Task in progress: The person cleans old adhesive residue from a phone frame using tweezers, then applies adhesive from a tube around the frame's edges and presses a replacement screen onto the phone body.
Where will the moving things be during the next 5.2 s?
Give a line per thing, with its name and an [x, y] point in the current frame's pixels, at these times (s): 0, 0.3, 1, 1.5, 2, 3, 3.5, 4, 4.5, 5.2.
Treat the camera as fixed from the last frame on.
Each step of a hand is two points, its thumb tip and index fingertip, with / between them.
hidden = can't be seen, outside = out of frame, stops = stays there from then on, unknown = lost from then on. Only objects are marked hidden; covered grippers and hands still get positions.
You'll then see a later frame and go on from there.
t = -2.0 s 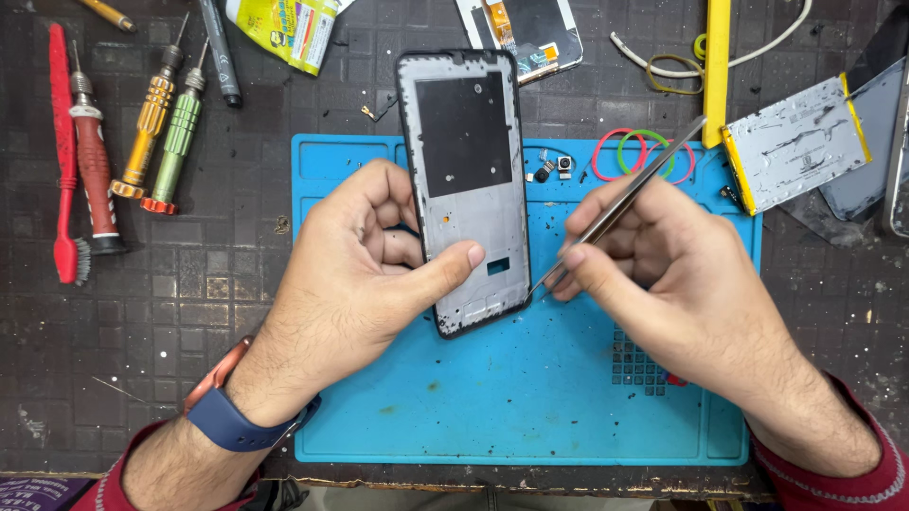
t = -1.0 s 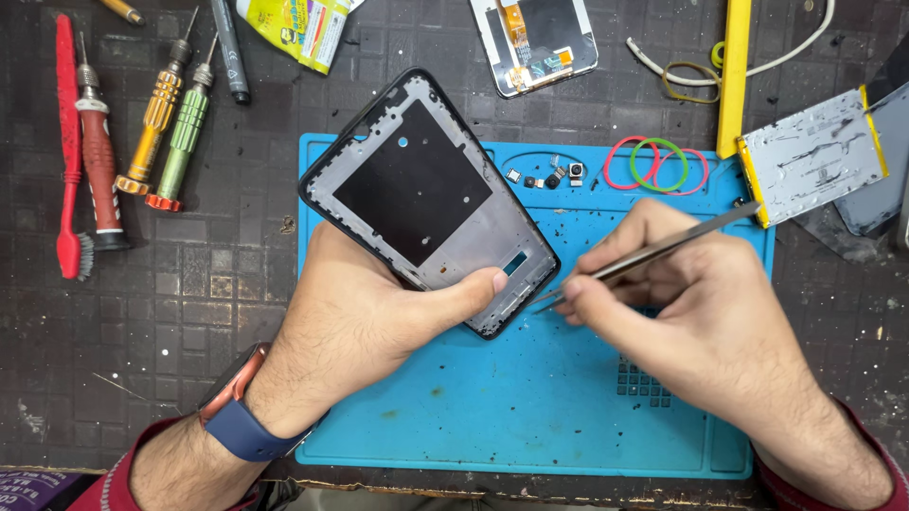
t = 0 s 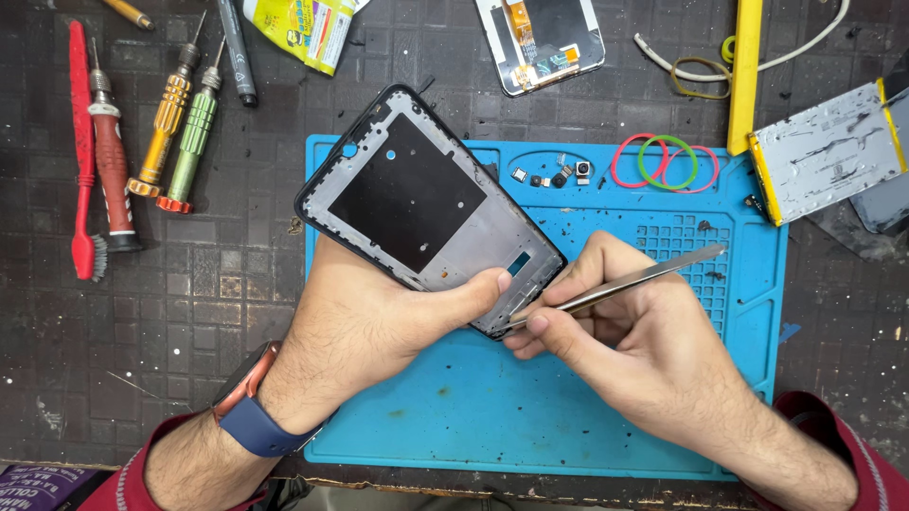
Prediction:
black and silver phone frame: [432, 210] [430, 213] [432, 212] [430, 208] [452, 219] [524, 388] [494, 338] [477, 344] stops
metal tweezers: [614, 287] [611, 290] [612, 289] [659, 282] [698, 227] [666, 254] [790, 157] [715, 184] [712, 175] [695, 181]
left hand: [494, 286]/[472, 237] [496, 287]/[471, 234] [496, 284]/[476, 241] [509, 279]/[479, 226] [533, 348]/[500, 226] [552, 436]/[564, 304] [509, 299]/[464, 312] [496, 294]/[443, 319] [496, 292]/[464, 312] [501, 296]/[458, 319]
right hand: [542, 321]/[557, 312] [539, 330]/[557, 322] [537, 323]/[551, 317] [580, 301]/[595, 292] [625, 269]/[624, 240] [623, 269]/[599, 268] [756, 203]/[714, 173] [642, 224]/[654, 168] [642, 214]/[662, 176] [625, 216]/[631, 202]

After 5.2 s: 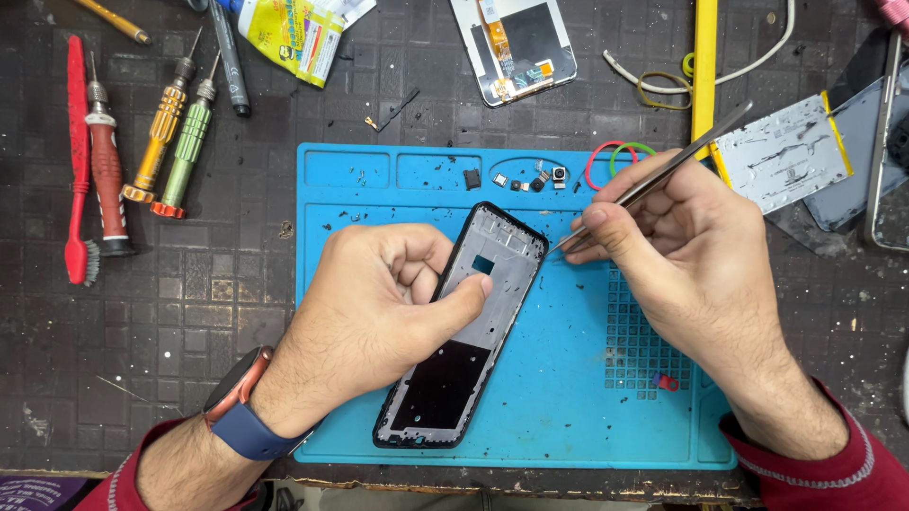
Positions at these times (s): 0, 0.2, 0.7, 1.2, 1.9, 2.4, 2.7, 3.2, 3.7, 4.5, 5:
black and silver phone frame: [462, 329] [463, 329] [464, 326] [461, 326] [465, 325] [468, 324] [469, 323] [473, 323] [474, 320] [462, 283] [460, 283]
metal tweezers: [653, 179] [630, 190] [659, 185] [661, 177] [643, 193] [638, 199] [630, 206] [659, 190] [628, 213] [597, 232] [586, 245]
left hand: [481, 288]/[442, 311] [481, 288]/[439, 310] [485, 285]/[442, 307] [478, 286]/[445, 305] [485, 284]/[442, 305] [488, 284]/[461, 301] [490, 283]/[460, 299] [491, 283]/[461, 299] [493, 282]/[454, 300] [461, 234]/[459, 220] [461, 236]/[452, 230]
right hand: [593, 211]/[599, 200] [578, 229]/[585, 223] [592, 218]/[602, 208] [603, 203]/[611, 191] [586, 225]/[596, 215] [586, 233]/[599, 223] [584, 238]/[594, 227] [593, 225]/[601, 218] [583, 247]/[592, 239] [553, 279]/[558, 267] [542, 288]/[546, 278]

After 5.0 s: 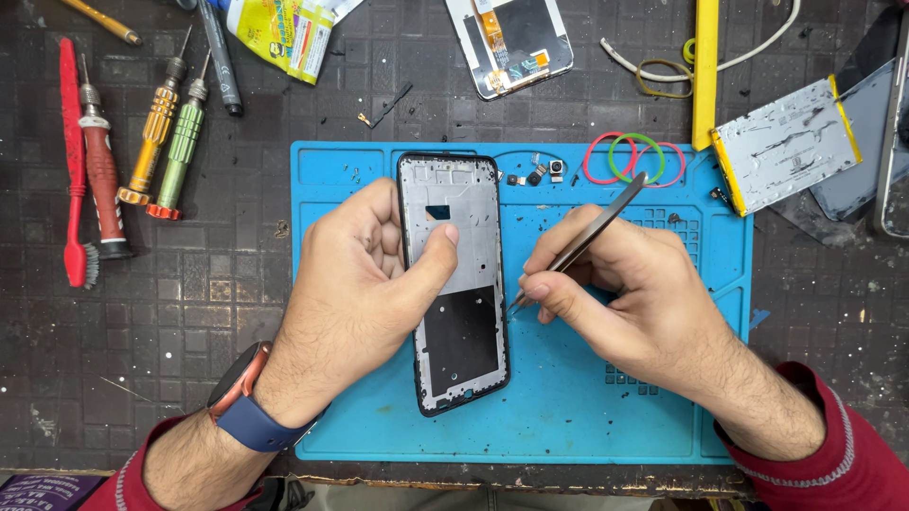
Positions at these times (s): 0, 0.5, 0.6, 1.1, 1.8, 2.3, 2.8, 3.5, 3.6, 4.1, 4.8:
black and silver phone frame: [453, 281] [453, 280] [453, 281] [455, 281] [480, 319] [489, 352] stops
metal tweezers: [581, 241] [544, 304] [539, 312] [532, 320] outside [883, 64] stops
orange and white toothbrush: hidden hidden hidden hidden outside outside outside [569, 416] [581, 466] [578, 404] [589, 436]
left hand: [453, 234]/[445, 227] [455, 233]/[420, 250] [456, 233]/[427, 248] [457, 235]/[425, 249] [463, 256]/[458, 281] [477, 275]/[506, 264] [480, 278]/[478, 304] [490, 278]/[442, 323] stops
right hand: [536, 285]/[541, 275] [515, 354]/[523, 345] [512, 363]/[523, 354] [509, 370]/[511, 352] [901, 55]/outside outside outside [578, 442]/[562, 362] [580, 458]/[562, 386] [566, 407]/[551, 307] [589, 437]/[566, 345]

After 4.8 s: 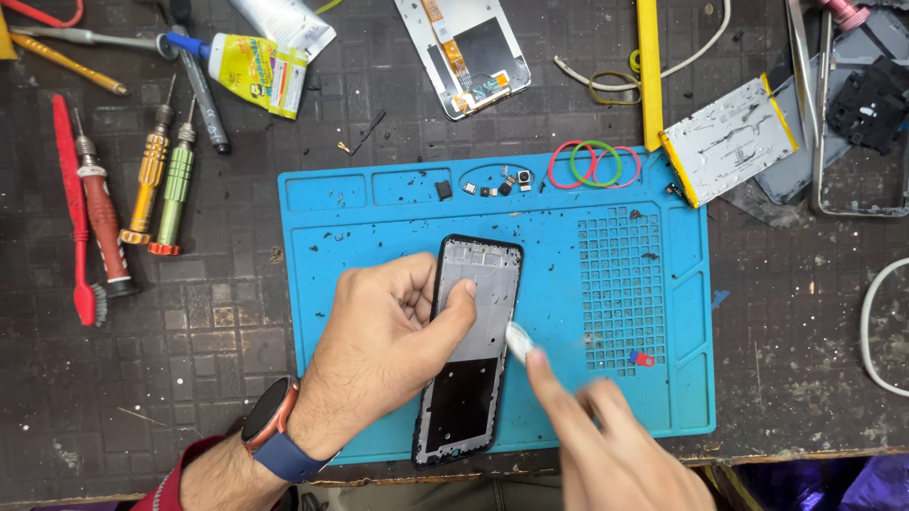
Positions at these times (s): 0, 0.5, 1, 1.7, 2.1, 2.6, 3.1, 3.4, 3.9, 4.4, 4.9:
black and silver phone frame: [467, 351] [466, 352] [463, 350] [458, 354] [464, 357] [513, 402] [518, 344] [489, 340] [471, 321] [463, 326] [463, 285]
orange and white toothbrush: [568, 419] [583, 389] [608, 438] [638, 350] [851, 315] [896, 302] [856, 284] [828, 282] stops
yellow glue tube: [257, 74] [257, 74] [257, 74] [257, 74] [257, 74] [257, 74] [257, 74] [257, 74] [257, 74] [251, 79] [287, 97]
left hand: [471, 288]/[426, 328] [468, 290]/[427, 329] [466, 288]/[420, 330] [464, 290]/[419, 329] [473, 296]/[420, 336] [573, 383]/[530, 341] [569, 288]/[533, 277] [524, 276]/[514, 256] [288, 133]/[244, 57] [258, 125]/[178, 40] [269, 115]/[234, 94]
right hand: [571, 420]/[543, 340] [579, 390]/[551, 307] [602, 439]/[564, 370] [615, 340]/[576, 270] [833, 322]/[836, 274] [870, 326]/[869, 287] [831, 310]/[837, 269] [652, 331]/[708, 262] [515, 382]/[523, 266] [522, 373]/[519, 272] [540, 358]/[580, 269]

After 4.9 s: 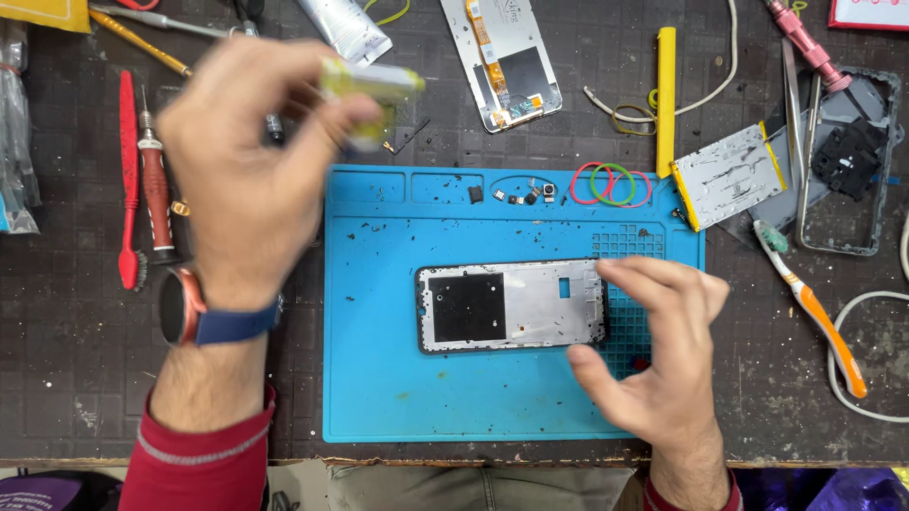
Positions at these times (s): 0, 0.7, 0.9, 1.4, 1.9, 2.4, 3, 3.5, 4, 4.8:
black and silver phone frame: [511, 307] [511, 307] [511, 307] [511, 307] [511, 307] [511, 307] [519, 300] [525, 304] [528, 285] [576, 352]
yellow glue tube: [362, 97] [648, 341] [652, 336] [614, 337] [719, 341] [698, 337] [712, 319] [740, 321] [683, 305] [728, 313]
small blue tube cap: hidden [568, 332] [574, 325] [551, 302] [426, 158] [374, 76] stops
left hand: [378, 110]/[356, 90] [578, 358]/[591, 306] [571, 344]/[581, 304] [544, 325]/[549, 285] [431, 171]/[428, 142] [486, 224]/[495, 188] [507, 356]/[521, 245] [518, 330]/[511, 276] [521, 278]/[518, 246] [557, 368]/[561, 285]
right hand: [567, 345]/[611, 268] [612, 351]/[636, 338] [617, 341]/[641, 337] [597, 313]/[620, 314] [686, 300]/[729, 319] [659, 330]/[670, 327] [697, 326]/[697, 320] [724, 324]/[740, 315] [668, 301]/[702, 304] [727, 311]/[738, 305]

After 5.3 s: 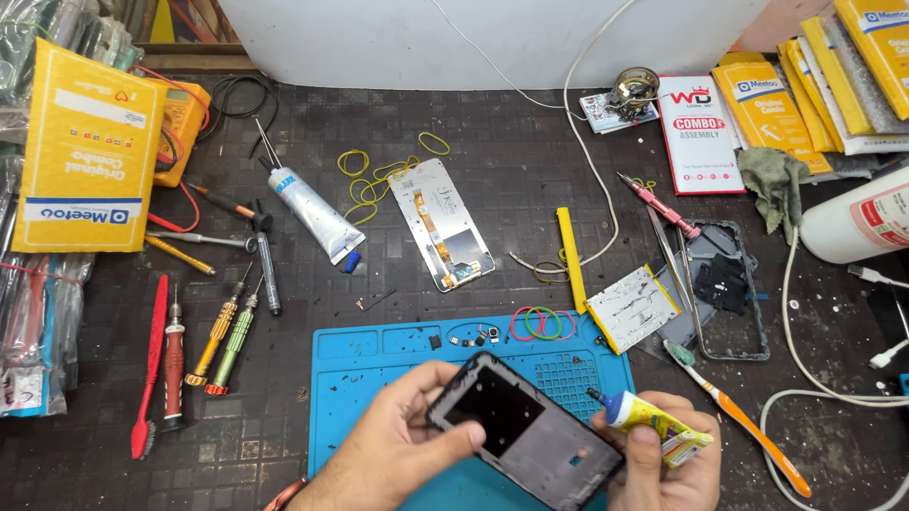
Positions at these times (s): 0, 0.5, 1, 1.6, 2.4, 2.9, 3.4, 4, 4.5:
black and silver phone frame: [527, 433] [447, 439] [466, 432] [463, 414] [446, 405] [451, 403] stops
yellow glue tube: [658, 424] [638, 428] [621, 429] [599, 424] [487, 451] [483, 473] [478, 479] stops
left hand: [474, 436]/[479, 393] [439, 381]/[458, 381] [458, 402]/[457, 397] [463, 421]/[467, 363] [453, 403]/[430, 334] [457, 404]/[427, 329] [464, 400]/[430, 336] stops
right hand: [646, 421]/[660, 412] [625, 423]/[635, 419] [608, 424]/[622, 422] [586, 425]/[609, 419] [504, 449]/[490, 433] [493, 476]/[491, 455] [489, 481]/[488, 460] [498, 474]/[485, 463] [498, 468]/[480, 459]

